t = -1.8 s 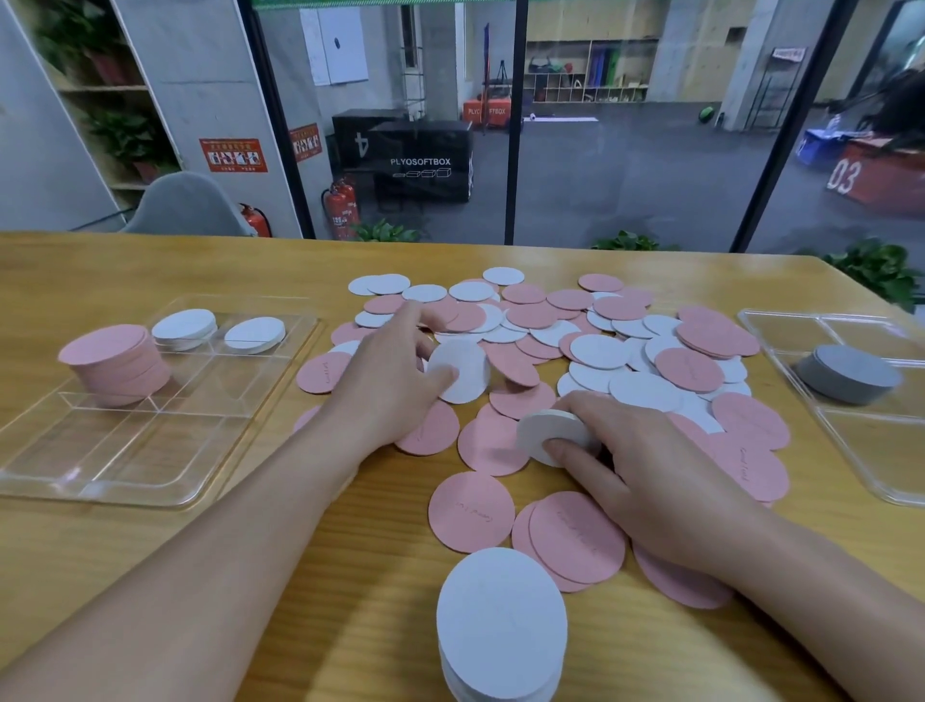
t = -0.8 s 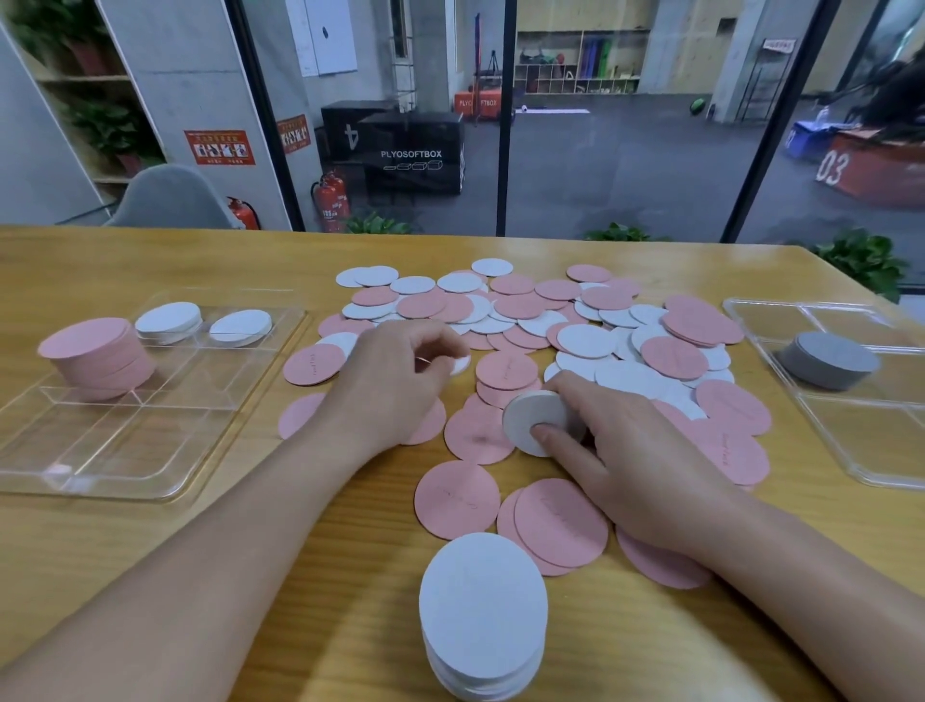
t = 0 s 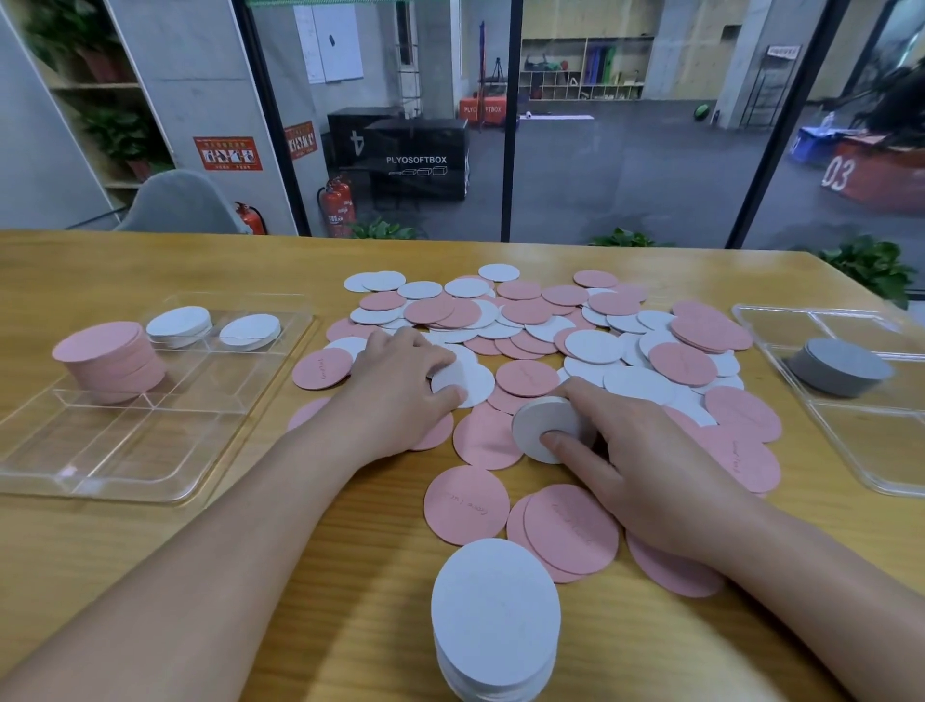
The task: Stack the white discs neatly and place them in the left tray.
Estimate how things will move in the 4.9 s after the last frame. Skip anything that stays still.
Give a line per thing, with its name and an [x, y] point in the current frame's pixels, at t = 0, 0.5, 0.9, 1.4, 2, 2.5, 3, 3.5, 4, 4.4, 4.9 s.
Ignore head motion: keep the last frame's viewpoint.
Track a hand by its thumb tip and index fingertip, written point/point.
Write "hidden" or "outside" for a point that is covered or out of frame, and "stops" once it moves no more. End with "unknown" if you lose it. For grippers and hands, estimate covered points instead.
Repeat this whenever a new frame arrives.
small bunch of white discs: [551, 430] [553, 429] [563, 411] [552, 424] [554, 425] [554, 426] [558, 424] stops
white disc: [464, 384] [487, 377] [523, 407] hidden hidden hidden hidden hidden hidden hidden hidden
white disc: hidden hidden hidden [452, 363] [455, 366] [480, 361] [492, 383] hidden hidden hidden hidden
white disc: hidden hidden hidden hidden hidden hidden hidden hidden [459, 382] [456, 377] [495, 377]
left hand: [459, 388]/[454, 359] [475, 358]/[467, 358] [503, 391]/[515, 381] [444, 378]/[443, 381] [457, 368]/[447, 337] [453, 342]/[454, 343] [468, 374]/[476, 355] [494, 386]/[520, 391] [462, 382]/[461, 377] [470, 388]/[445, 348] [477, 366]/[473, 352]
right hand: [552, 438]/[566, 434] [552, 436]/[568, 436] [561, 421]/[568, 404] [551, 435]/[582, 443] [551, 434]/[581, 443] [551, 435]/[582, 446] [555, 434]/[579, 442] [554, 432]/[565, 435] [554, 434]/[572, 443] [553, 436]/[571, 443] [559, 430]/[587, 443]

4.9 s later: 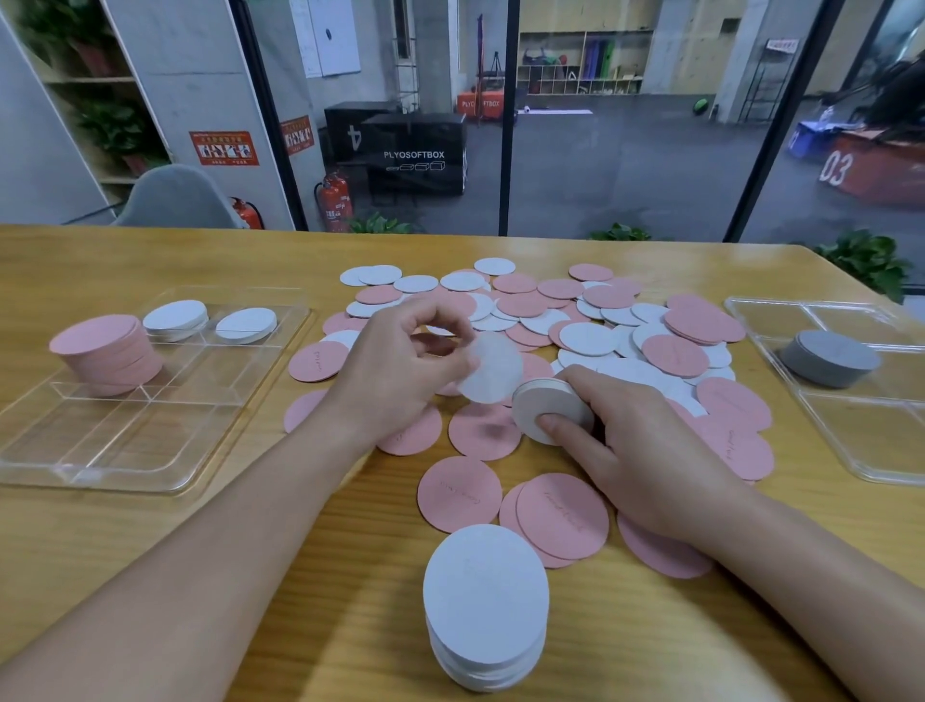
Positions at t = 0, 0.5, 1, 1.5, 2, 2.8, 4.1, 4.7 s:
small bunch of white discs: [552, 411] [555, 401] [547, 404] [538, 371] [488, 559] hidden hidden hidden
white disc: [488, 368] [513, 400] hidden hidden hidden hidden hidden hidden
white disc: hidden hidden hidden hidden hidden hidden [538, 387] [573, 367]
left hand: [470, 357]/[466, 343] [493, 397]/[505, 378] [511, 406]/[518, 391] [506, 366]/[499, 379] [445, 500]/[422, 553] [529, 388]/[542, 396] [570, 398]/[535, 365] [554, 356]/[546, 366]
right hand: [551, 420]/[578, 431] [552, 410]/[565, 387] [550, 415]/[572, 415] [564, 381]/[561, 359] [540, 543]/[534, 540] [608, 410]/[607, 427] [624, 385]/[654, 395] [635, 358]/[642, 380]

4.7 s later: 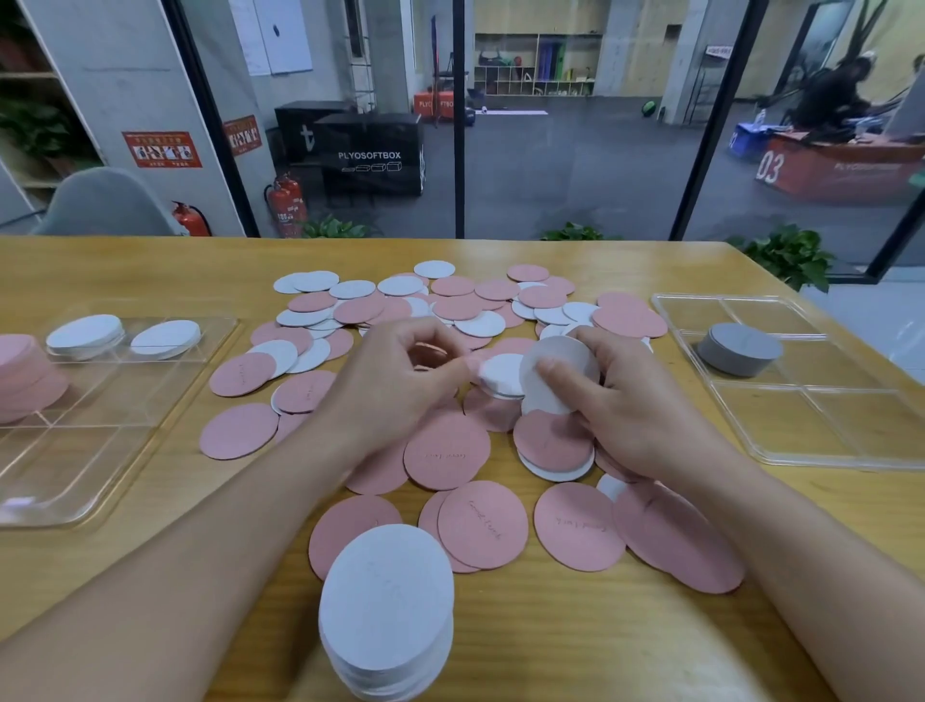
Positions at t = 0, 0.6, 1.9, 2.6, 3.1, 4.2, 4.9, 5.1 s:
small bunch of white discs: [559, 373] [544, 391] [557, 375] [577, 374] [579, 375] [575, 382] [592, 381] [593, 379]
white disc: hidden hidden hidden hidden [558, 422] [538, 405] hidden hidden
white disc: [555, 463] [555, 463] [555, 463] [555, 463] [555, 463] [555, 463] [532, 398] [515, 404]
left hand: [473, 360]/[465, 371] [483, 393]/[499, 344] [477, 358]/[488, 363] [547, 443]/[575, 428] [538, 410]/[502, 415] [520, 401]/[543, 381] [503, 367]/[500, 384] [497, 387]/[488, 382]
right hand: [550, 359]/[557, 380] [537, 393]/[538, 382] [548, 371]/[566, 380] [569, 371]/[580, 380] [573, 368]/[578, 376] [567, 376]/[580, 387] [584, 375]/[582, 373] [586, 370]/[592, 376]

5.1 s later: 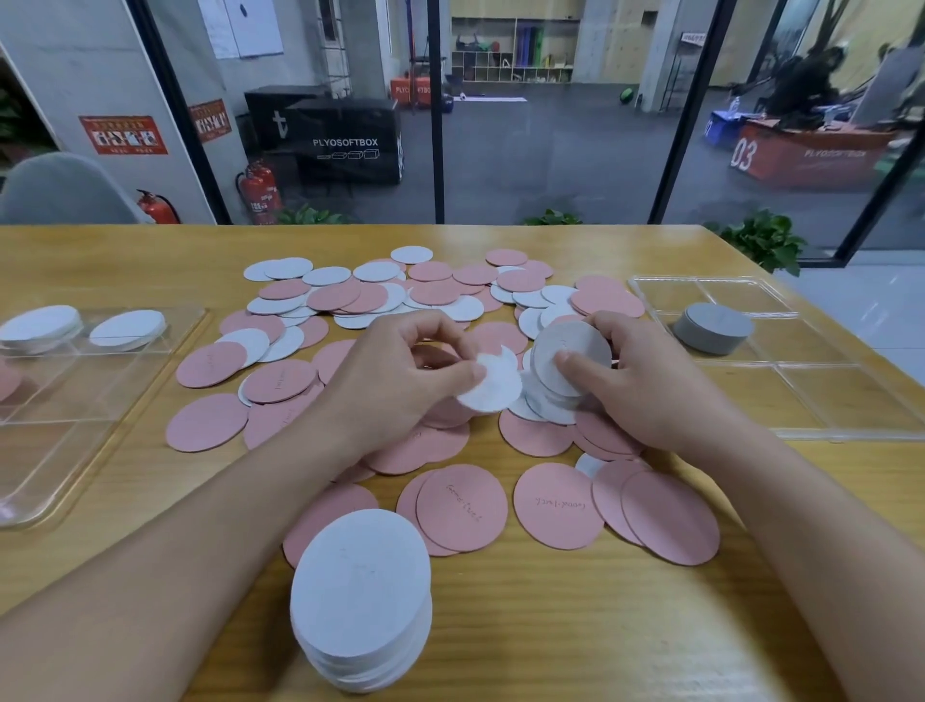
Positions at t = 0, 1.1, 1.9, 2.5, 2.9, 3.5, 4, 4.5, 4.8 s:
tall stack of white discs: [361, 599] [361, 599] [361, 599] [372, 599] [347, 613] [388, 611] [395, 614] [391, 625] [211, 455]
small bunch of white discs: [571, 359] [496, 363] [368, 564] hidden hidden hidden hidden hidden hidden
left hand: [475, 369]/[466, 365] [463, 358]/[460, 383] [336, 514]/[325, 574] [297, 537]/[341, 538] [289, 594]/[332, 549] outside/[356, 524] outside/[376, 541] outside/[378, 547] [194, 529]/[177, 415]
right hand: [565, 350]/[571, 356] [529, 347]/[535, 351] [380, 551]/[482, 616] [341, 610]/[389, 620] [312, 663]/[364, 600] outside/[388, 552] outside/[393, 573] outside/[438, 589] [225, 461]/[268, 430]

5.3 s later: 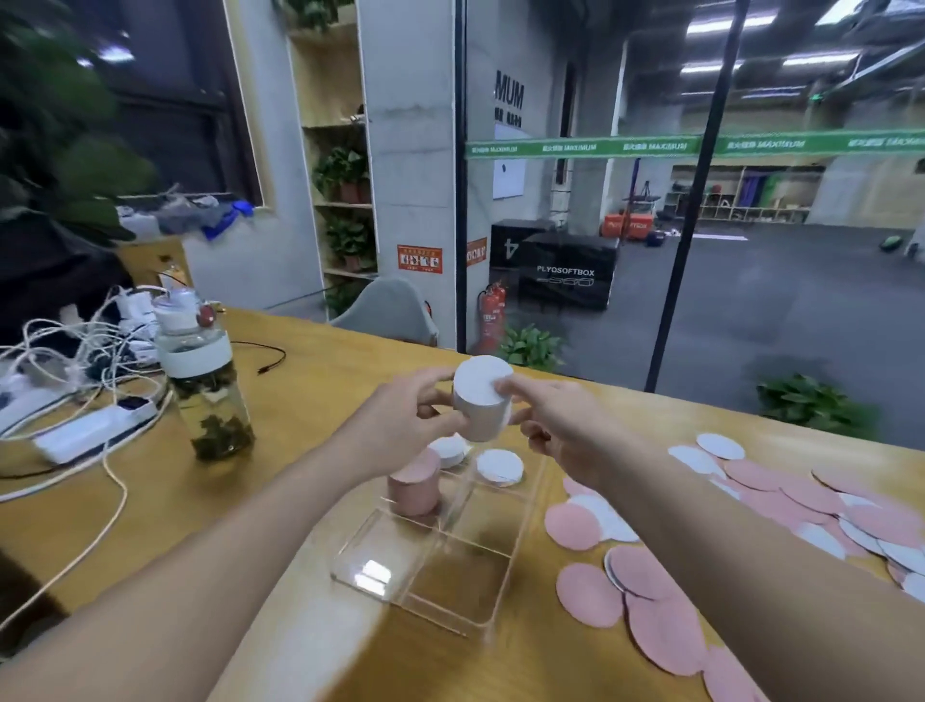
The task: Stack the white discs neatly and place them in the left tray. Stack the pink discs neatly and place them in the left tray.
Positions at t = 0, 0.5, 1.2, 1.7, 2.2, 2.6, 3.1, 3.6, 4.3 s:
tall stack of white discs: [483, 397] [441, 411] [437, 423] [441, 424] stops
pink disc: hidden hidden hidden hidden hidden hidden [641, 649] outside outside
left hand: [464, 420]/[473, 375] [421, 388]/[426, 412] [416, 403]/[400, 423] [426, 394]/[421, 426] [422, 390]/[420, 425] [433, 385]/[442, 411] [719, 680]/[721, 687] outside [836, 660]/[865, 681]
right hand: [494, 387]/[505, 404] [446, 398]/[462, 417] [450, 409]/[456, 437] [453, 409]/[461, 438] [449, 397]/[463, 442] [494, 399]/[510, 438] [760, 700]/[750, 677] outside outside/[923, 694]

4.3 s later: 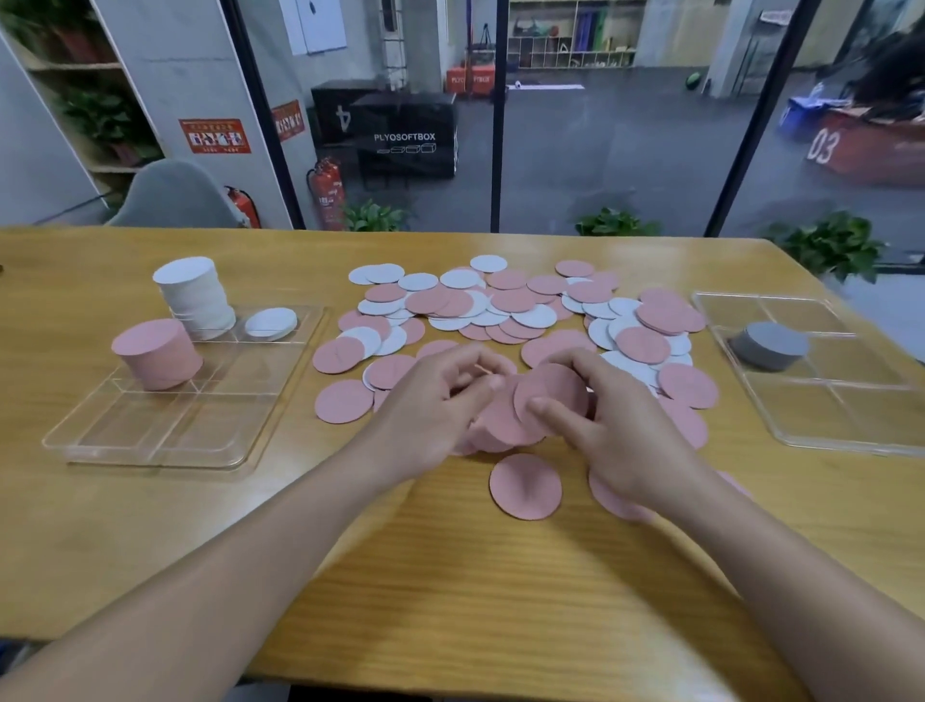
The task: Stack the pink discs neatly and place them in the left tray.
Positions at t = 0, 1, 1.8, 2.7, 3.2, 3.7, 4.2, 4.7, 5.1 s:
small bunch of pink discs: [551, 400] [570, 395] [559, 406] [567, 392] [573, 396] [565, 407] [554, 413] [564, 409] [565, 407]
pink disc: hidden [477, 419] [527, 406] hidden hidden hidden hidden hidden hidden
pink disc: hidden [515, 408] [515, 408] [515, 408] [515, 408] [503, 390] hidden hidden hidden
pink disc: [525, 486] [525, 486] [525, 486] [525, 486] [525, 486] [525, 486] [525, 486] [527, 486] [505, 448]
left hand: [490, 379]/[505, 385] [485, 395]/[473, 397] [506, 391]/[525, 393] [495, 380]/[513, 383] [505, 414]/[507, 391] [498, 413]/[494, 371] [497, 405]/[538, 406] [530, 492]/[539, 452] [506, 458]/[507, 420]
right hand: [535, 404]/[541, 382] [561, 398]/[590, 410] [554, 412]/[547, 390] [562, 400]/[571, 388] [569, 410]/[569, 396] [563, 416]/[578, 416] [549, 422]/[550, 406] [560, 418]/[563, 400] [559, 412]/[566, 399]

